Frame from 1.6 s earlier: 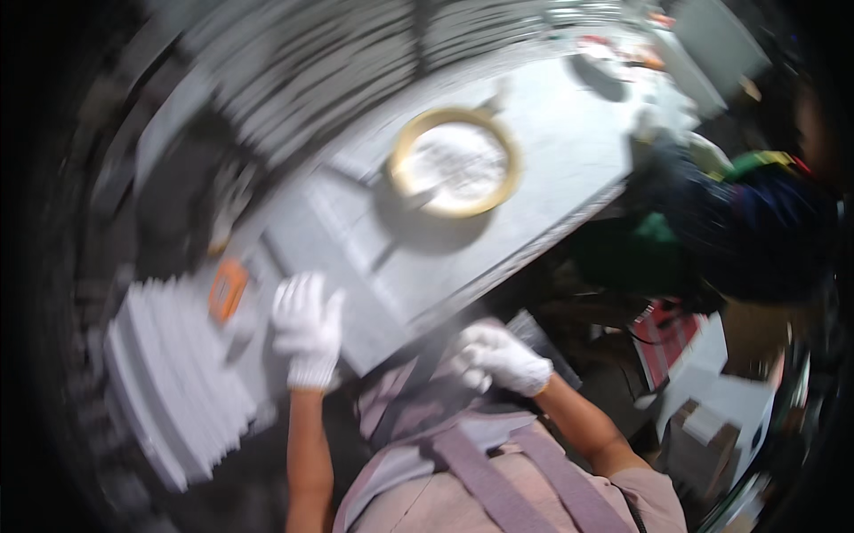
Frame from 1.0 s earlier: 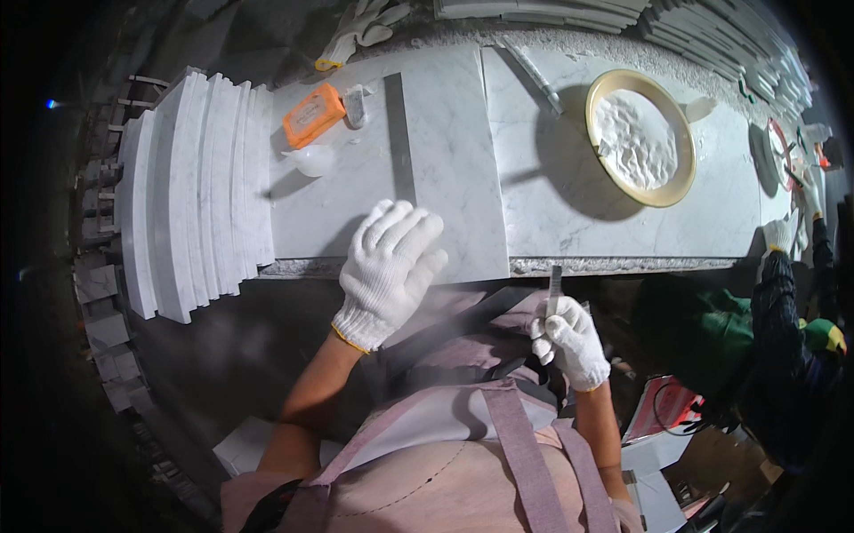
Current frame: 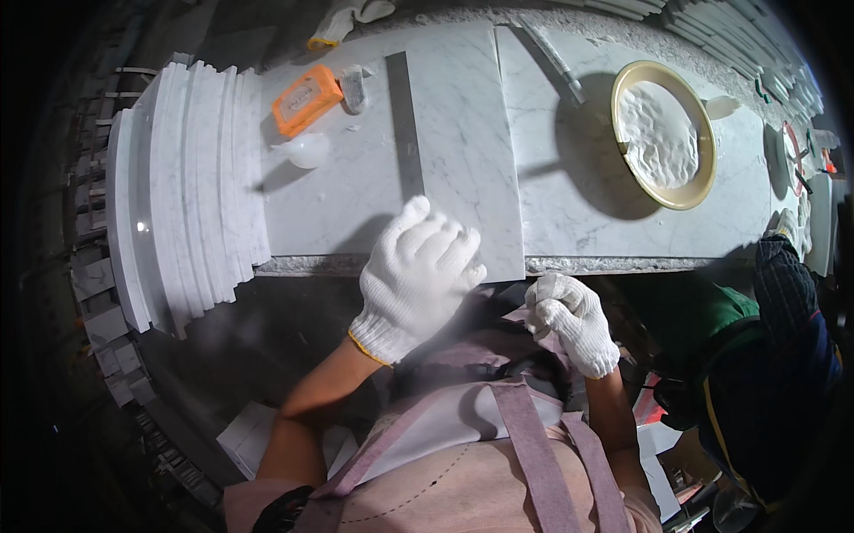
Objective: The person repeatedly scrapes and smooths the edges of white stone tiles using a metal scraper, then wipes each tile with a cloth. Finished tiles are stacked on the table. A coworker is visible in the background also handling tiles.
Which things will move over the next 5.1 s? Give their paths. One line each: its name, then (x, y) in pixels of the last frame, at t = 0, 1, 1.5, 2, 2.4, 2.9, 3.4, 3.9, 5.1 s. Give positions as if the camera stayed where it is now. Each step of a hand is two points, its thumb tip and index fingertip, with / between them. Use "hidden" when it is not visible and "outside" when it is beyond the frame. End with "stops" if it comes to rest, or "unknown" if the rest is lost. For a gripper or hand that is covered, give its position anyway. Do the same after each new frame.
long thin metal scraper blade: (536, 301) (548, 290) (546, 288) (545, 285) (545, 285) (545, 289) (555, 283) hidden (591, 274)
small gray paste-crusted block: (354, 89) (354, 89) (370, 106) (406, 113) (431, 136) (444, 119) (406, 119) (386, 92) (382, 105)
left hand: (472, 269)/(472, 235) (401, 121)/(380, 116) (397, 133)/(373, 125) (366, 137)/(364, 127) (436, 179)/(427, 159) (438, 157)/(451, 144) (416, 146)/(411, 139) (394, 133)/(404, 127) (515, 277)/(521, 224)
right hand: (539, 306)/(534, 303) (544, 305)/(536, 298) (543, 303)/(533, 296) (540, 302)/(532, 295) (542, 302)/(534, 294) (540, 303)/(532, 296) (552, 303)/(543, 294) (551, 301)/(538, 288) (590, 297)/(575, 284)

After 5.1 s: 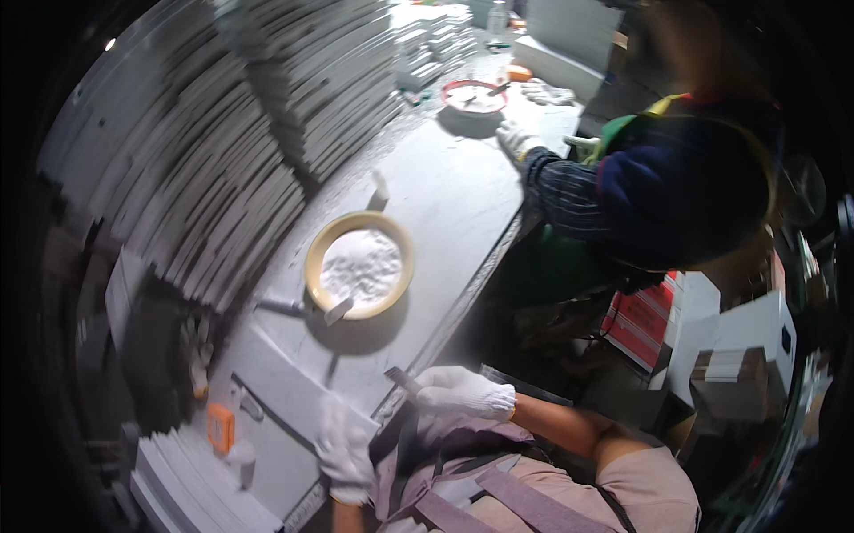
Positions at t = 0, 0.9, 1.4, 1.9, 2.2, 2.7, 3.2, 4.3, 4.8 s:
long thin metal scraper blade: (407, 384) (407, 402) (408, 438) (390, 456) (385, 462) (402, 459) (386, 447) (423, 438) (378, 468)
white rectangular marble tile: (294, 393) (294, 393) (298, 401) (302, 398) (299, 392) (247, 451) outside (178, 530) (187, 528)
left hand: (365, 431)/(343, 405) (346, 474)/(335, 463) (347, 456)/(321, 444) (340, 445)/(323, 444) (331, 430)/(320, 436) (275, 503)/(269, 486) outside (287, 496)/(261, 481) (134, 457)/(128, 452)
right hand: (414, 397)/(413, 395) (412, 417)/(403, 413) (403, 441)/(393, 437) (410, 447)/(395, 448) (405, 449)/(395, 451) (406, 436)/(395, 432) (400, 450)/(387, 442) (439, 430)/(430, 428) (386, 456)/(388, 452)

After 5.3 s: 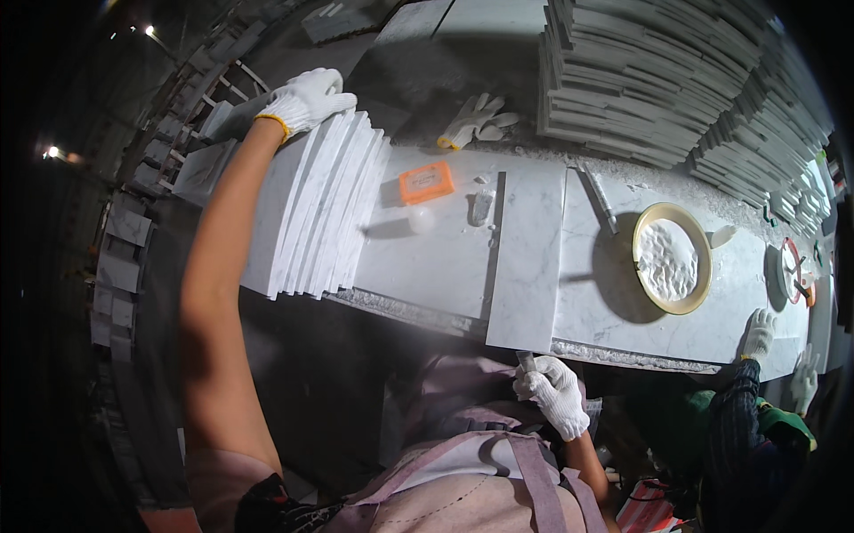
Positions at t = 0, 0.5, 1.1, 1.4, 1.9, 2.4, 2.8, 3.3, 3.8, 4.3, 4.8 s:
long thin metal scraper blade: (527, 365) (537, 373) (538, 385) (625, 366) (678, 315) (668, 296) (672, 299) (670, 295) (658, 280) (658, 281) (624, 284)
white rectangular marble tile: (276, 200) (296, 177) stops
white rectangular marble tile: (530, 256) (530, 256) (530, 256) (530, 256) (530, 256) (530, 256) (530, 256) (530, 256) (530, 256) (525, 254) (523, 273)
silver metal blade with a hole: (638, 264) (638, 264) (638, 264) (638, 264) (638, 264) (638, 264) (638, 264) (654, 221) (650, 210) stops
left hand: (354, 104)/(331, 99) (349, 111)/(346, 69) (569, 233)/(570, 190) (546, 391)/(567, 351) (538, 344)/(556, 341) (542, 347)/(554, 345) (612, 311)/(628, 275) (659, 205)/(657, 197) (613, 257)/(620, 217) (533, 195)/(538, 175) (530, 201)/(533, 188)
right hand: (527, 375)/(525, 375) (538, 381)/(535, 377) (558, 389)/(552, 385) (616, 374)/(611, 373) (675, 340)/(681, 328) (675, 319)/(680, 307) (677, 322)/(681, 312) (676, 319)/(682, 308) (668, 295)/(670, 288) (674, 295)/(672, 288) (643, 300)/(641, 293)

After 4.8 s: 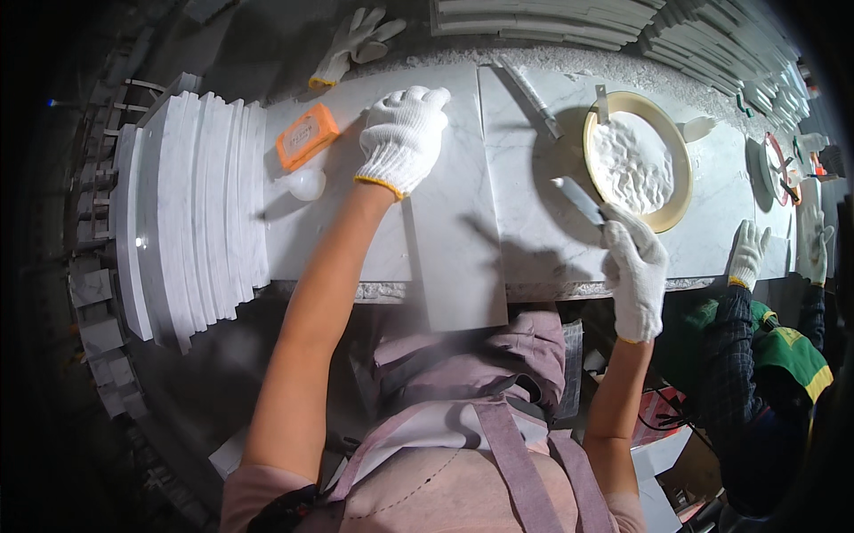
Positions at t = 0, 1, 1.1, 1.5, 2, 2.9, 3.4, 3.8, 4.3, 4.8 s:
long thin metal scraper blade: (582, 201) (500, 169) (530, 176) (504, 287) (495, 224) (625, 186) (623, 188) (599, 199) (469, 192) (483, 193)
white rectangular marble tile: (451, 207) (453, 228) stops
translucent squeeze bottle with nozzle: (306, 184) (306, 184) (306, 184) (305, 183) (298, 186) (336, 199) stops
left hand: (438, 119)/(440, 101) (386, 232)/(371, 212) (365, 232)/(336, 214) (321, 183)/(284, 178) (323, 180)/(301, 178) (358, 201)/(337, 188) (357, 202)/(336, 189) (365, 202)/(346, 189) stops
right hand: (610, 222)/(605, 209) (526, 199)/(532, 174) (544, 217)/(551, 192) (503, 311)/(491, 304) (508, 261)/(509, 215) (639, 201)/(635, 182) (634, 206)/(630, 185) (608, 220)/(608, 192) (488, 212)/(479, 185) (493, 217)/(485, 182)

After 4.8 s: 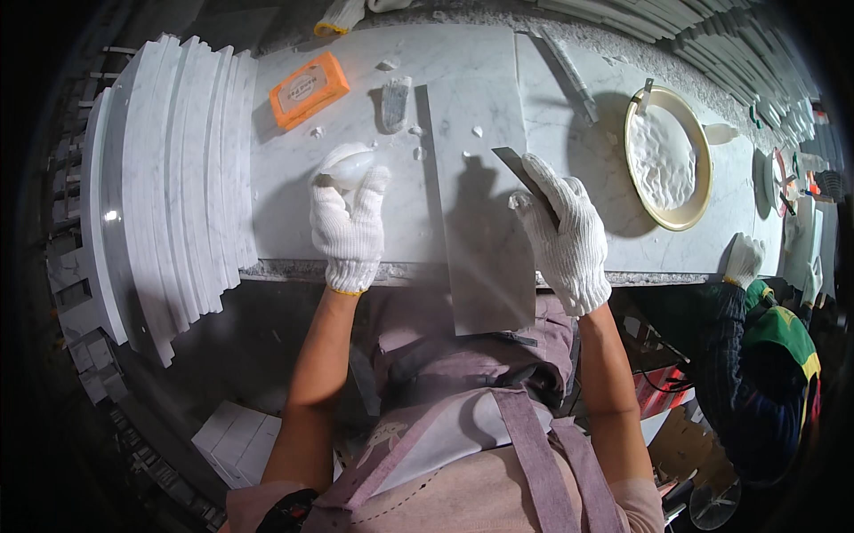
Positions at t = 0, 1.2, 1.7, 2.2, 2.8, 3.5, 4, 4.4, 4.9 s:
long thin metal scraper blade: (518, 171) (494, 133) (501, 138) (504, 146) (505, 149) (486, 214) (477, 218) stops
translucent squeeze bottle with nozzle: (350, 168) (347, 167) (350, 166) (350, 165) (346, 161) (384, 137) (415, 121) (422, 122) (423, 122)
left hand: (382, 170)/(354, 151) (375, 169)/(340, 153) (377, 169)/(347, 151) (375, 167)/(346, 150) (359, 165)/(331, 143) (389, 145)/(371, 114) (395, 131)/(416, 94) (394, 128)/(419, 98) (396, 123)/(418, 100)
right hand: (526, 199)/(521, 159) (508, 167)/(501, 135) (513, 174)/(503, 141) (518, 179)/(505, 142) (513, 182)/(510, 156) (501, 252)/(501, 210) (491, 261)/(491, 219) stops

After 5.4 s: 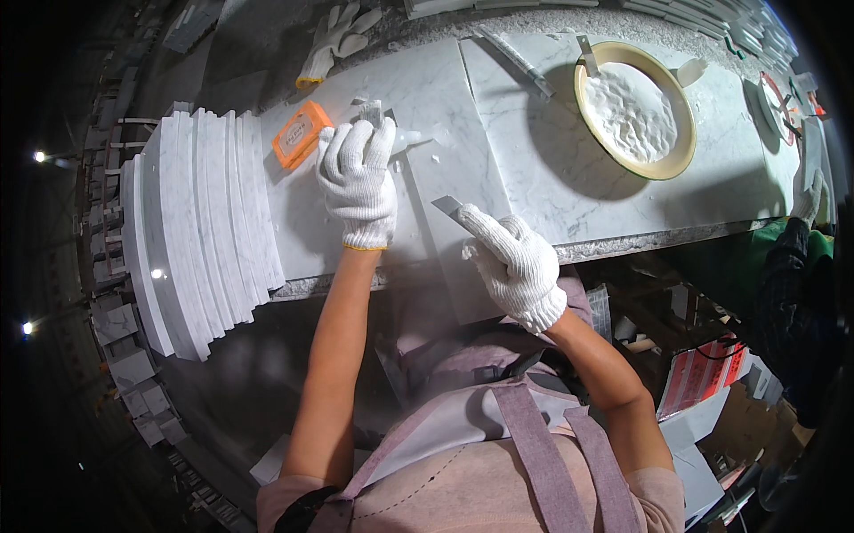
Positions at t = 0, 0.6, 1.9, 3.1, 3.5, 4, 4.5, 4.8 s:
long thin metal scraper blade: (454, 211) (453, 211) (455, 170) (465, 175) (449, 229) stops
translucent squeeze bottle with nozzle: (396, 140) (398, 140) (357, 184) (362, 180) (385, 166) (390, 163) stops
left hand: (375, 146)/(388, 124) (381, 145)/(392, 128) (374, 187)/(342, 179) (380, 186)/(347, 172) (385, 182)/(366, 151) (374, 175)/(380, 145) stops
right hand: (480, 249)/(464, 209) (480, 250)/(463, 208) (480, 197)/(461, 166) (496, 207)/(472, 179) (480, 257)/(455, 227) stops

